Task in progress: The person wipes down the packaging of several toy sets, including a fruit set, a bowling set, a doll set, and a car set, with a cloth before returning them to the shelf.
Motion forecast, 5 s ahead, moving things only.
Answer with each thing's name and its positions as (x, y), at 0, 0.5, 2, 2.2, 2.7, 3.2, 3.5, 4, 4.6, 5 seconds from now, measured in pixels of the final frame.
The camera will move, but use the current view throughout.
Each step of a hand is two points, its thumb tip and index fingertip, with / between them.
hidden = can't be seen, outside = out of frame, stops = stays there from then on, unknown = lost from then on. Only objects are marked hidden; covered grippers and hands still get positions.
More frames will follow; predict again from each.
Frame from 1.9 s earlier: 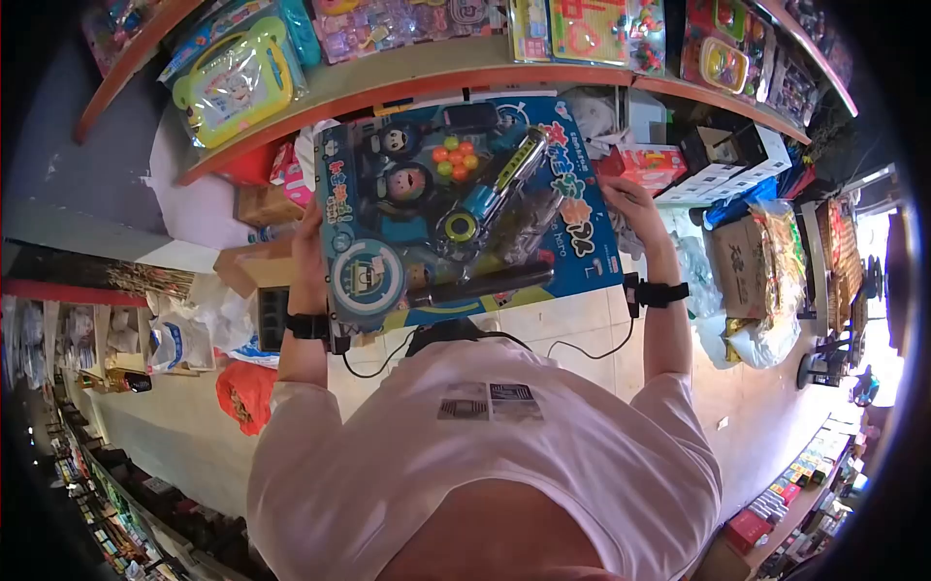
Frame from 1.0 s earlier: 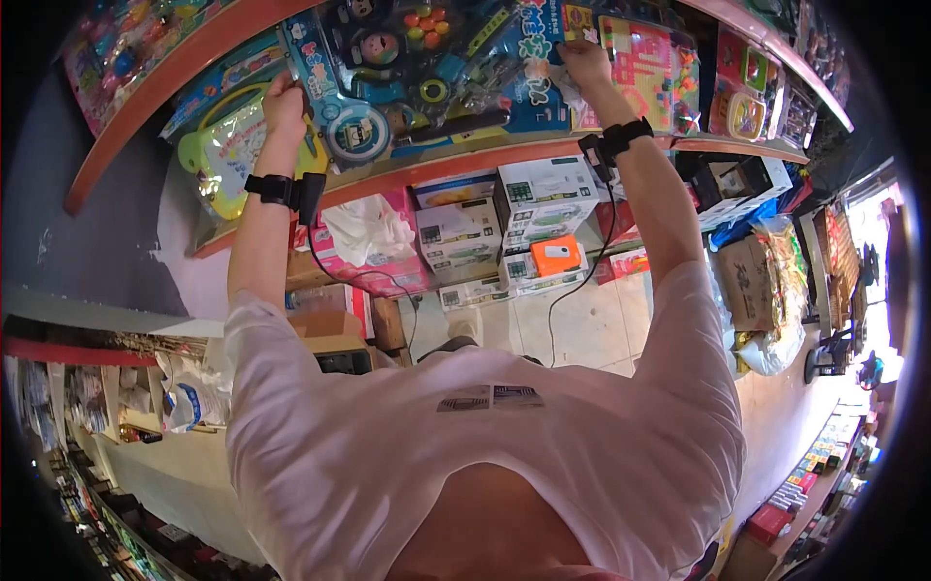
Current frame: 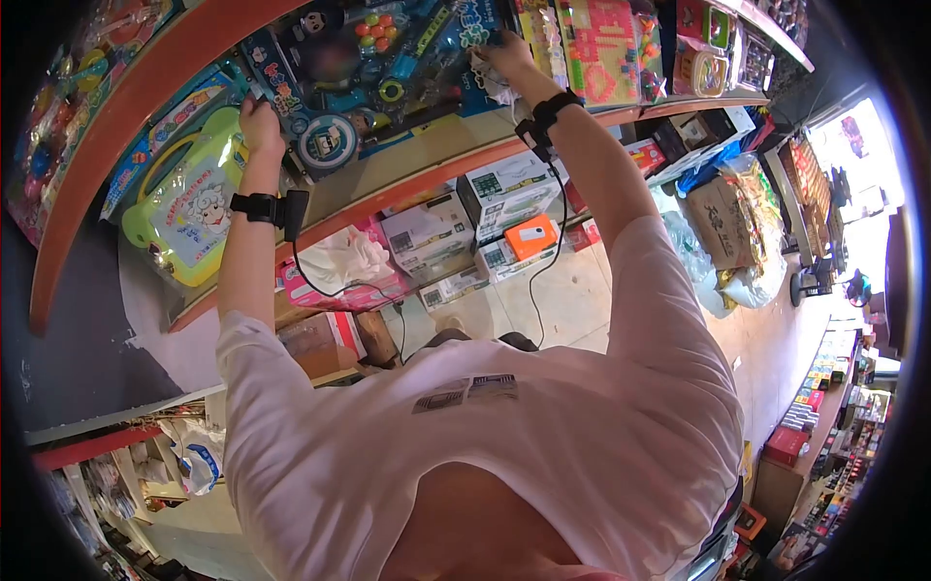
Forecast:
blue toy gun set package: (378, 65) (369, 77) (431, 36) stops
gray cleaning cloth: (495, 76) (500, 95) (668, 295) (682, 257) (687, 193) (730, 158) (749, 110) (742, 47) (725, 38) (734, 25)
left hand: (264, 97)/(259, 84) (284, 85)/(270, 82) (654, 283)/(650, 278) (657, 240)/(651, 236) (664, 178)/(658, 173) (694, 125)/(682, 116) (710, 74)/(686, 54) (703, 69)/(678, 48) stops
right hand: (480, 48)/(500, 32) (496, 57)/(497, 50) (672, 293)/(669, 285) (685, 256)/(682, 249) (691, 189)/(687, 183) (739, 147)/(732, 147) (755, 108)/(751, 104) (744, 56)/(745, 46) (725, 54)/(724, 46) (737, 36)/(737, 26)

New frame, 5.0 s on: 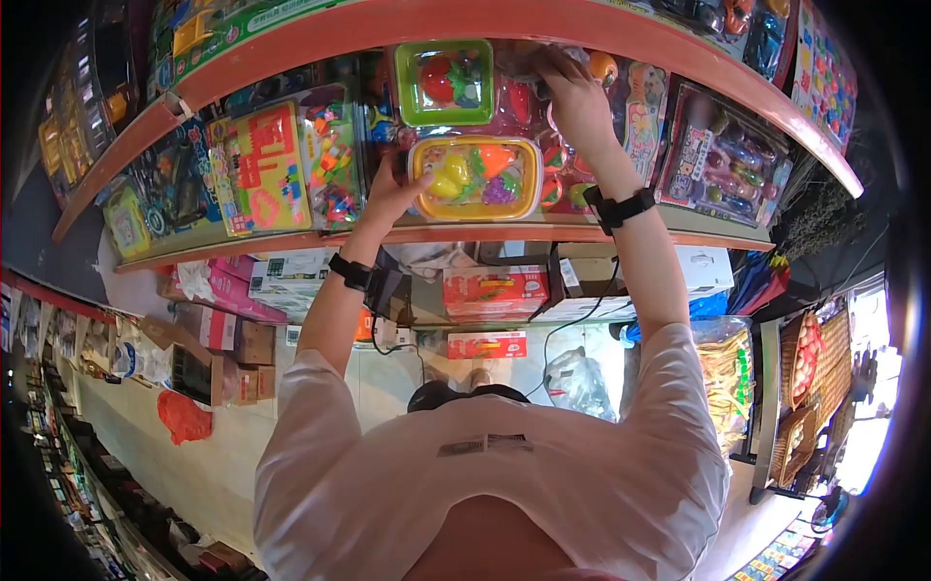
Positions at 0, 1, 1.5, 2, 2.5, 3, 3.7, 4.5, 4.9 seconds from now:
pink toy fruit set package: (521, 131) (521, 131) (521, 131) (524, 130) (526, 134) (520, 257) (475, 325) (400, 386) (399, 380)
gray cleaning cloth: (535, 61) (531, 108) (528, 126) (650, 174) (674, 189) (666, 306) (530, 325) (458, 388) (413, 392)
left hand: (431, 176)/(409, 147) (430, 176)/(412, 149) (430, 175)/(411, 148) (420, 163)/(413, 136) (418, 172)/(403, 148) (409, 334)/(397, 279) (392, 399)/(372, 337) (358, 446)/(333, 393) (357, 439)/(334, 390)
right hand: (558, 88)/(541, 60) (528, 137)/(514, 108) (551, 143)/(534, 121) (662, 155)/(659, 157) (684, 161)/(680, 160) (677, 281)/(673, 275) (508, 356)/(518, 340) (446, 420)/(451, 398) (407, 421)/(410, 409)

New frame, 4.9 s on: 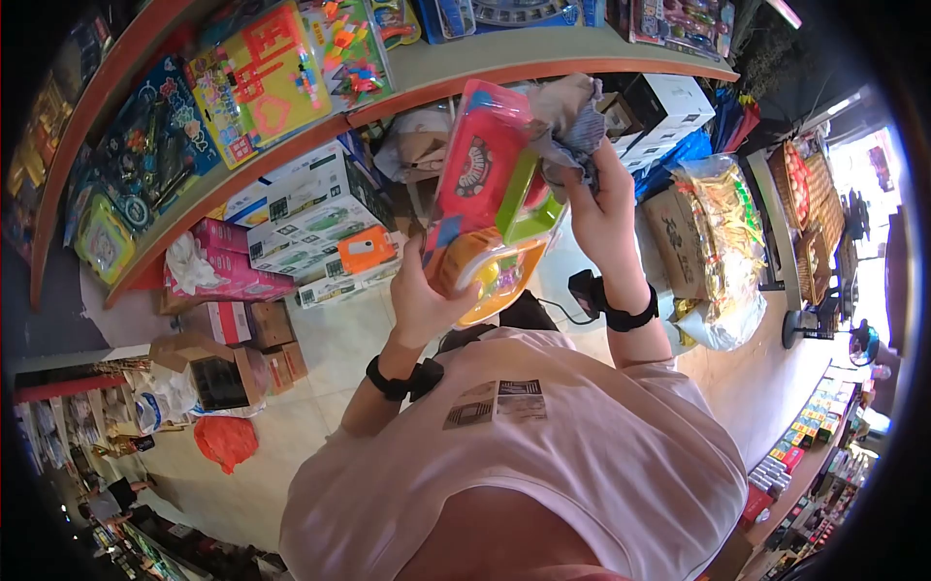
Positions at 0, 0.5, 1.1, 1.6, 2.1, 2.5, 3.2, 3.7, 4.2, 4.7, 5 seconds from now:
pink toy fruit set package: (498, 196) (478, 235) (459, 222) (477, 229) (464, 220) (505, 200) (563, 131) (558, 111) (585, 107) (601, 98) (610, 95)
gray cleaning cloth: (567, 123) (495, 129) (572, 118) (546, 120) (501, 100) (495, 88) (600, 66) (671, 77) (654, 95) (655, 101) (635, 112)
left hand: (473, 283)/(429, 233) (461, 305)/(416, 255) (437, 318)/(388, 270) (454, 320)/(402, 264) (443, 314)/(389, 265) (469, 296)/(414, 245) (501, 238)/(468, 205) (507, 231)/(471, 200) (537, 215)/(501, 182) (565, 186)/(522, 162) (578, 168)/(534, 153)
right hand: (565, 168)/(569, 144) (514, 145)/(501, 123) (586, 121)/(586, 115) (548, 141)/(536, 126) (519, 141)/(507, 118) (528, 138)/(506, 109) (618, 121)/(614, 92) (698, 101)/(696, 71) (670, 129)/(663, 101) (666, 136)/(659, 106) (642, 164)/(632, 127)

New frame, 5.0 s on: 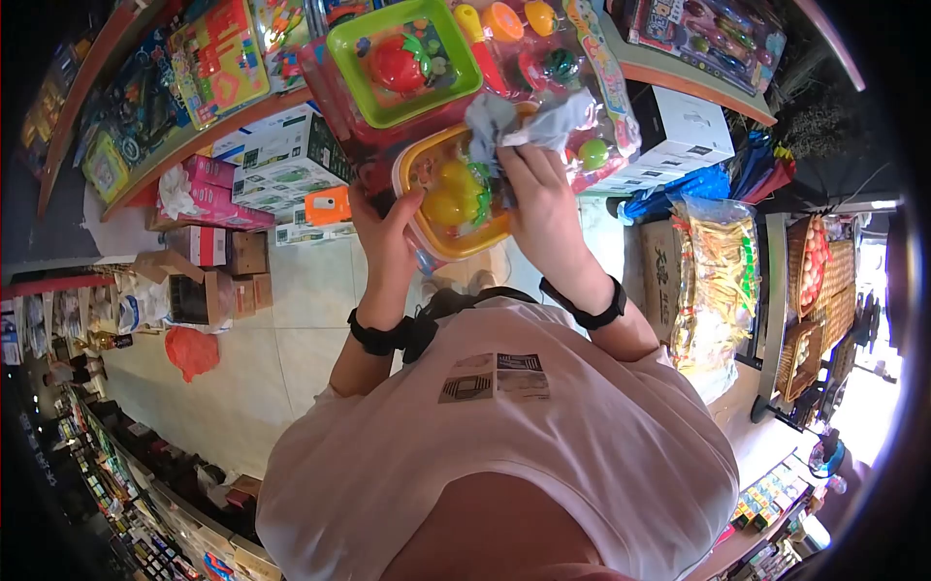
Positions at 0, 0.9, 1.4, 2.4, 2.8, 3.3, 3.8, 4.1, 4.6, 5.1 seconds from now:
pink toy fruit set package: (473, 105) (462, 102) (495, 114) (506, 149) (523, 149) (533, 179) (538, 192) (537, 202) (524, 215) (497, 253)
gray cleaning cloth: (521, 128) (612, 123) (604, 156) (681, 176) (693, 176) (656, 163) (617, 133) (613, 126) (598, 141) (510, 200)
left hand: (414, 191)/(379, 167) (397, 188)/(373, 169) (378, 200)/(379, 167) (374, 265)/(354, 204) (397, 263)/(363, 192) (443, 270)/(417, 196) (465, 269)/(446, 196) (472, 271)/(458, 200) (465, 255)/(475, 193) (478, 275)/(499, 214)
right hand: (518, 196)/(505, 148) (610, 178)/(605, 147) (619, 193)/(617, 145) (683, 184)/(707, 171) (697, 181)/(697, 181) (657, 168)/(658, 162) (623, 160)/(620, 138) (611, 157)/(607, 137) (580, 197)/(587, 153) (531, 230)/(526, 222)

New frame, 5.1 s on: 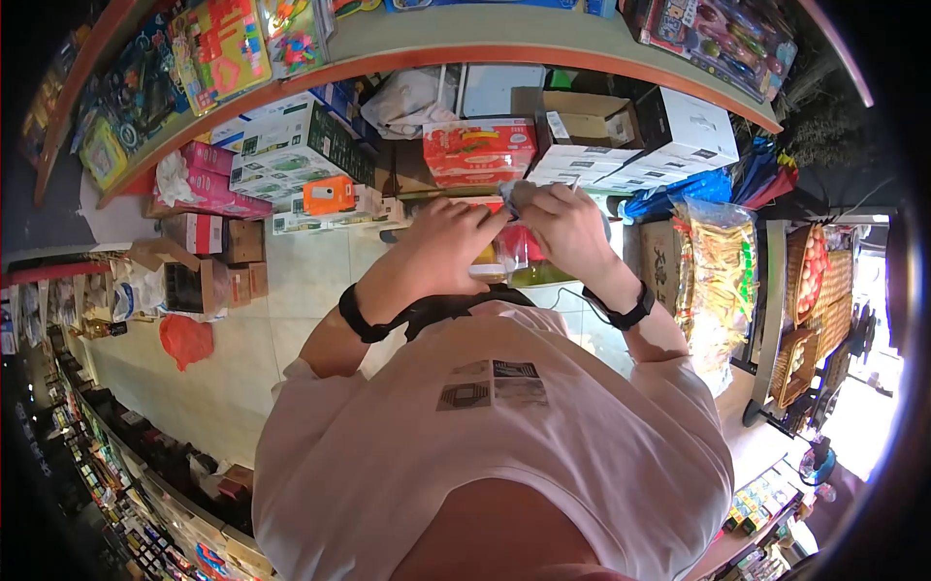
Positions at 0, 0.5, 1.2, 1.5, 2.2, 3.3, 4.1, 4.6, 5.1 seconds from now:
pink toy fruit set package: (502, 250) (477, 186) (483, 162) (481, 165) (471, 169) (460, 206) (449, 209) (447, 207) (462, 222)
gray cleaning cloth: (516, 196) (623, 163) hidden hidden (626, 193) (518, 130) (519, 140) (529, 177) (547, 194)
left hand: (481, 272)/(505, 210) (342, 208)/(333, 191) (309, 191)/(318, 185) (313, 183)/(329, 185) (359, 199)/(371, 200) (432, 193)/(425, 198) (417, 201)/(416, 213) (379, 214)/(387, 225) (383, 233)/(389, 236)
right hand: (537, 228)/(532, 219) (623, 177)/(622, 174) (633, 189)/(633, 178) (618, 197)/(618, 185) (645, 180)/(640, 171) (508, 174)/(509, 141) (522, 164)/(516, 140) (539, 173)/(530, 157) (548, 186)/(544, 184)

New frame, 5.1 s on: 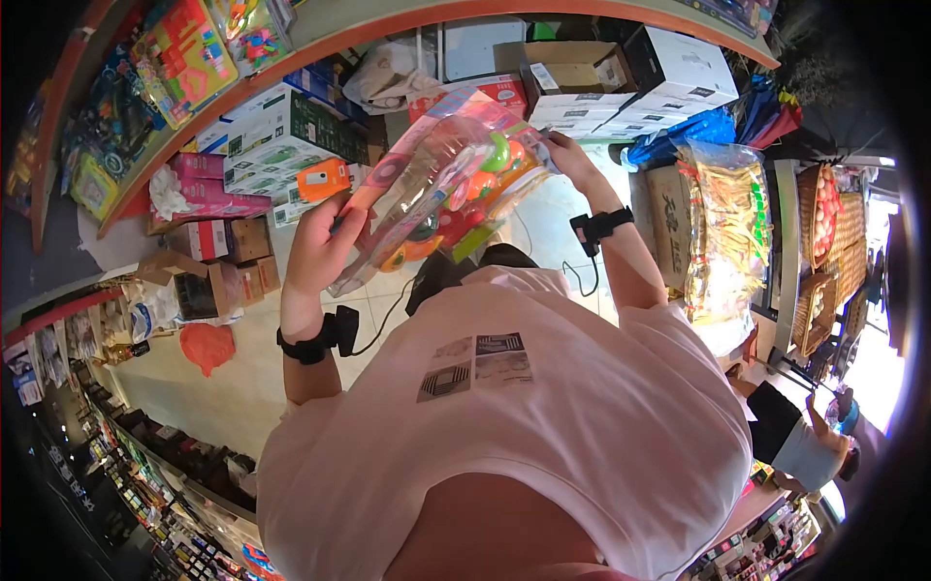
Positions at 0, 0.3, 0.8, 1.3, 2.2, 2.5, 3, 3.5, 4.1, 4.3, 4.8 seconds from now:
pink toy fruit set package: (444, 186) (453, 186) (439, 166) (438, 132) (444, 173) (442, 199) (383, 215) (352, 280) (306, 280) (297, 285) (324, 310)
gray cleaning cloth: (540, 147) (519, 154) (509, 122) (455, 175) (549, 126) (537, 152) (457, 189) (383, 290) (311, 331) (319, 346) (268, 260)
left hand: (361, 210)/(369, 212) (396, 208)/(394, 209) (398, 167)/(403, 180) (389, 142)/(404, 155) (382, 172)/(377, 175) (377, 176)/(383, 178) (320, 223)/(362, 235) (326, 293)/(334, 283) (299, 335)/(288, 302) (300, 345)/(288, 307) (310, 361)/(302, 317)
right hand: (539, 139)/(536, 137) (523, 152)/(517, 142) (507, 126)/(510, 114) (454, 199)/(449, 176) (531, 141)/(527, 120) (519, 155)/(523, 151) (460, 211)/(465, 208) (399, 310)/(388, 307) (327, 345)/(313, 329) (334, 356)/(317, 349) (283, 267)/(265, 259)

